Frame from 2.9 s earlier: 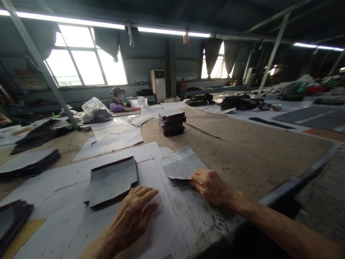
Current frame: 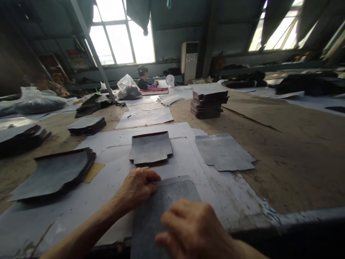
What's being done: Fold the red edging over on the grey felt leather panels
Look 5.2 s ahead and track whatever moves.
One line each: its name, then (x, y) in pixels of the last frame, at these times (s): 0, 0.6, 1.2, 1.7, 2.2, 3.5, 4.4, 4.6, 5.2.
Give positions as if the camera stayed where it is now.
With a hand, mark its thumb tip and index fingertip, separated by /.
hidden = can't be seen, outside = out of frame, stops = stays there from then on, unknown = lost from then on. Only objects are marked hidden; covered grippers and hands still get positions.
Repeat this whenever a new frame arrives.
grey felt panel with red edging: (167, 212) (172, 221) (171, 219) (172, 223) (175, 226) (182, 215) (183, 212) (183, 211) (183, 218)
left hand: (155, 186)/(162, 181) (153, 184)/(166, 185) (153, 189)/(165, 187) (148, 186)/(160, 186) (164, 194)/(175, 191) (174, 186)/(189, 186) (172, 192)/(192, 180) (173, 192)/(191, 179) (170, 186)/(178, 173)
right hand: (162, 216)/(169, 226) (183, 179)/(176, 181) (182, 186)/(179, 188) (181, 189)/(183, 194) (181, 190)/(183, 194) (203, 192)/(191, 184) (206, 192)/(193, 184) (206, 186)/(194, 184) (204, 188)/(189, 181)

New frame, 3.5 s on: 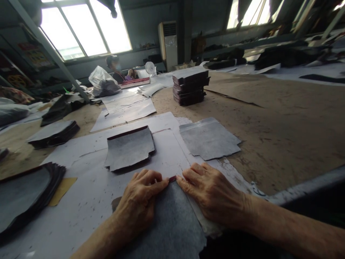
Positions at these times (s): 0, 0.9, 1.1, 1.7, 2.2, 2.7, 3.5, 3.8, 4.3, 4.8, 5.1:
grey felt panel with red edging: (167, 222) (168, 214) (168, 214) (164, 226) (142, 238) (120, 245) (103, 241) (93, 245) (88, 246) (113, 244) (127, 240)
left hand: (156, 188)/(174, 185) (155, 195)/(176, 177) (157, 195)/(175, 176) (151, 190)/(159, 173) (124, 199)/(131, 187) (105, 207)/(122, 197) (92, 218)/(108, 203) (100, 243)/(113, 220) (101, 240)/(111, 217) (100, 243)/(107, 215) (106, 237)/(119, 206)
right hand: (189, 189)/(176, 181) (192, 188)/(178, 181) (191, 182)/(179, 181) (190, 184)/(174, 178) (179, 170)/(169, 169) (143, 193)/(130, 194) (129, 200)/(123, 202) (130, 200)/(111, 201) (129, 201)/(105, 207) (132, 192)/(119, 194) (129, 197)/(125, 198)

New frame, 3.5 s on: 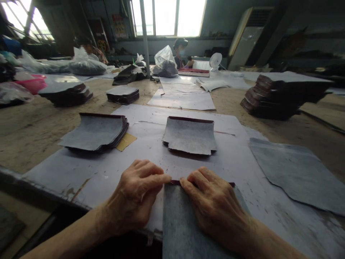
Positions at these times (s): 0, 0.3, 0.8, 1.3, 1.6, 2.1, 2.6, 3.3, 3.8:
grey felt panel with red edging: (197, 224) (188, 222) (183, 218) (201, 232) (204, 234) (210, 205) (204, 200) (213, 160) (192, 138)
left hand: (161, 185)/(177, 181) (164, 211)/(177, 199) (164, 208)/(178, 195) (160, 210)/(172, 190) (164, 207)/(179, 188) (182, 190)/(183, 188) (170, 178)/(172, 181) (172, 129)/(164, 137) (174, 117)/(173, 120)
right hand: (192, 189)/(180, 185) (191, 189)/(171, 178) (188, 188)/(165, 180) (197, 183)/(181, 176) (189, 184)/(181, 182) (189, 189)/(187, 187) (215, 181)/(221, 193) (230, 138)/(235, 145) (212, 121)/(210, 123)

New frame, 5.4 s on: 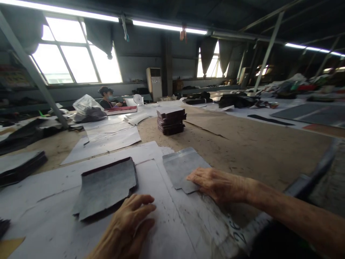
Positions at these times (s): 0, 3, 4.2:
grey felt panel with red edging: (186, 168) (187, 172) (177, 178)
left hand: (149, 218)/(158, 209) (185, 173)/(180, 175) (169, 181)/(165, 171)

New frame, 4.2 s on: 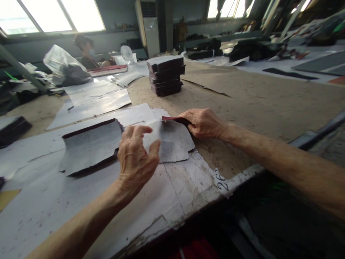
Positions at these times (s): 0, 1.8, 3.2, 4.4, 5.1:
grey felt panel with red edging: (170, 138) (177, 195) (120, 212) (120, 223) (119, 222)
left hand: (157, 140)/(153, 130) (162, 205)/(161, 215) (72, 198)/(82, 186) (95, 194)/(113, 184) (95, 198)/(115, 188)
right hand: (188, 124)/(177, 119) (172, 136)/(180, 156) (145, 182)/(135, 177) (131, 175)/(124, 177) (129, 181)/(127, 180)

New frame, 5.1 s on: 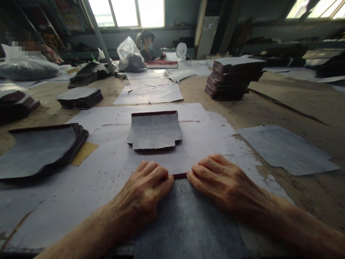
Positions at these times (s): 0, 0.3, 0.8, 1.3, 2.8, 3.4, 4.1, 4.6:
grey felt panel with red edging: (186, 219) (187, 223) (187, 233) (188, 234) (200, 216) (200, 214) (201, 219) (199, 219)
left hand: (162, 182)/(178, 181) (164, 184)/(177, 183) (157, 180)/(174, 171) (146, 184)/(162, 180) (191, 174)/(205, 176) (190, 179)/(218, 176) (186, 178)/(210, 161) (159, 187)/(178, 178)
right hand: (198, 182)/(188, 178) (194, 181)/(186, 178) (193, 184)/(181, 180) (194, 183)/(182, 180) (230, 191)/(210, 178) (229, 191)/(214, 182) (230, 187)/(208, 173) (236, 163)/(220, 158)

